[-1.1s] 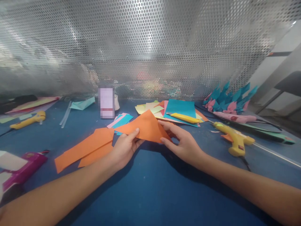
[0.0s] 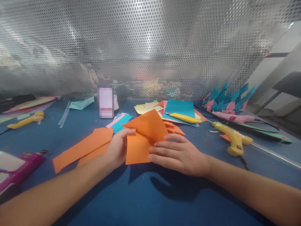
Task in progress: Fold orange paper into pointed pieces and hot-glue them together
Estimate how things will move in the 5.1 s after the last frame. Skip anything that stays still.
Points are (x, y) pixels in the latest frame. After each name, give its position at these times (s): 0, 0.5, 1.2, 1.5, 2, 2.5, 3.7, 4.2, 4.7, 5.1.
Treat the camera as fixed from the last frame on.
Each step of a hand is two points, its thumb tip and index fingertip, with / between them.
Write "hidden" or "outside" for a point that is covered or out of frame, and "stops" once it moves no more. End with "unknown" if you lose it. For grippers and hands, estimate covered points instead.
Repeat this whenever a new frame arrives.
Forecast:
orange square paper sheet: (145, 136) (144, 141) (148, 144) (153, 148) (151, 149) (158, 163) (156, 145) (155, 145) (157, 146) (156, 148)
left hand: (138, 129)/(145, 126) (141, 132)/(139, 128) (148, 146)/(146, 136) (152, 153)/(158, 145) (152, 162)/(157, 143) unknown
right hand: (161, 158)/(149, 158) (166, 149)/(149, 145) (159, 151)/(157, 151) (161, 144)/(160, 143) (164, 133)/(158, 130) (159, 143)/(163, 135) (154, 140)/(152, 144) (155, 140)/(151, 141) stops

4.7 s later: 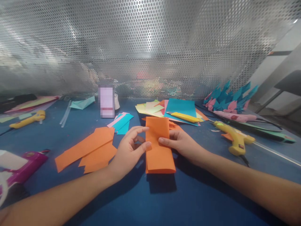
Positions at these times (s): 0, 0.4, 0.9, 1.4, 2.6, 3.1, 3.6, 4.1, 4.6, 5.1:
orange square paper sheet: (159, 145) (158, 147) (160, 152) (159, 151) (152, 151) (152, 153) stops
left hand: (150, 142)/(149, 130) (150, 145)/(151, 127) (152, 148)/(152, 127) (151, 148)/(150, 126) (145, 147)/(148, 136) (144, 148)/(148, 137) (144, 147)/(153, 146) (144, 175)/(151, 143) (145, 172)/(151, 142) unknown
right hand: (157, 140)/(154, 140) (156, 141)/(152, 140) (159, 136)/(155, 138) (158, 138)/(154, 139) (158, 145)/(158, 133) (154, 160)/(150, 150) (154, 160)/(149, 151) (153, 161)/(149, 152) (153, 165)/(149, 152) (152, 168)/(150, 150)

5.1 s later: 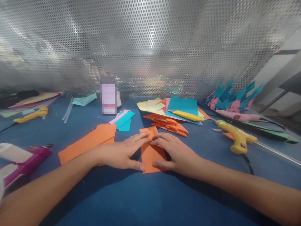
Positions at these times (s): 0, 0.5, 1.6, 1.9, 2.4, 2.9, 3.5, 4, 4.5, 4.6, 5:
orange square paper sheet: (152, 151) (152, 151) (154, 151) (153, 151) (154, 151) (155, 153) (150, 154) (143, 139) (152, 155) (150, 152) (150, 146)
right hand: (154, 164)/(151, 147) (154, 165)/(151, 147) (156, 154)/(160, 144) (157, 155)/(156, 132) (157, 153)/(167, 148) (159, 149)/(156, 137) (158, 150)/(156, 154) (166, 139)/(163, 140) (161, 144)/(154, 145) (159, 145)/(155, 147) (159, 142)/(164, 146)

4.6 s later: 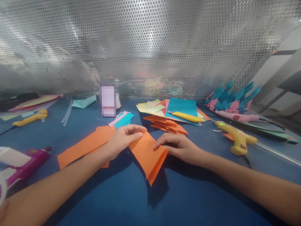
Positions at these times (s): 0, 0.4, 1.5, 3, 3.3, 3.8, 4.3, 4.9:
orange square paper sheet: (149, 154) (149, 148) (154, 154) (151, 148) (150, 150) (151, 148) (150, 143) (149, 150)
left hand: (144, 134)/(145, 131) (146, 131)/(149, 135) (150, 138)/(148, 137) (145, 132)/(142, 137) (144, 133)/(142, 137) (142, 132)/(141, 135) (140, 130)/(139, 132) (139, 141)/(146, 146)
right hand: (159, 147)/(154, 149) (158, 144)/(163, 148) (157, 141)/(163, 147) (159, 134)/(167, 144) (156, 143)/(164, 150) (155, 147)/(161, 157) (154, 149)/(164, 159) (157, 149)/(153, 138)

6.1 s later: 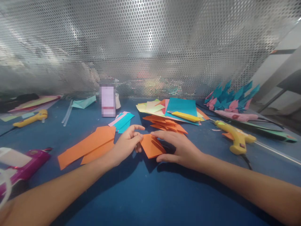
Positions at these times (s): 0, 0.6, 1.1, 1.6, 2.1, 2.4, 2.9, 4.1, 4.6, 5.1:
orange square paper sheet: (152, 146) (153, 139) (156, 133) (161, 146) (162, 147) (166, 159) (164, 162) (158, 164) (158, 162) (158, 159)
left hand: (144, 135)/(144, 130) (146, 132)/(144, 128) (144, 138)/(144, 134) (154, 143)/(149, 133) (157, 149)/(150, 125) (141, 139)/(141, 149) (150, 154)/(157, 156) (153, 164)/(158, 149) (157, 176)/(158, 147) (155, 167)/(157, 144)
right hand: (156, 160)/(150, 136) (160, 139)/(155, 140) (164, 131)/(167, 137) (168, 125)/(169, 132) (165, 131)/(165, 137) (168, 129)/(174, 134) (164, 130)/(166, 133) (166, 137)/(160, 138) (165, 137)/(161, 138) (166, 135)/(162, 137)

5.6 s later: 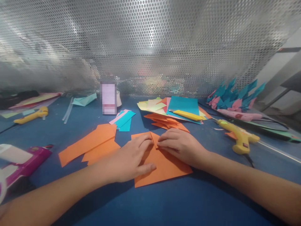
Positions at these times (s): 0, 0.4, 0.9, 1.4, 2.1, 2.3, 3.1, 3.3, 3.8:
left hand: (156, 167)/(156, 145) (157, 168)/(157, 140) (157, 168)/(156, 140) (156, 167)/(155, 140) (157, 170)/(156, 139) (157, 170)/(155, 138) (160, 173)/(160, 141) (161, 173)/(161, 141) (160, 172)/(158, 143)
right hand: (161, 144)/(158, 148) (162, 147)/(156, 149) (163, 150)/(156, 149) (164, 151)/(156, 149) (164, 152)/(156, 150) (164, 152)/(157, 151) (164, 151)/(157, 151) (164, 152)/(158, 152) (168, 148)/(169, 149)

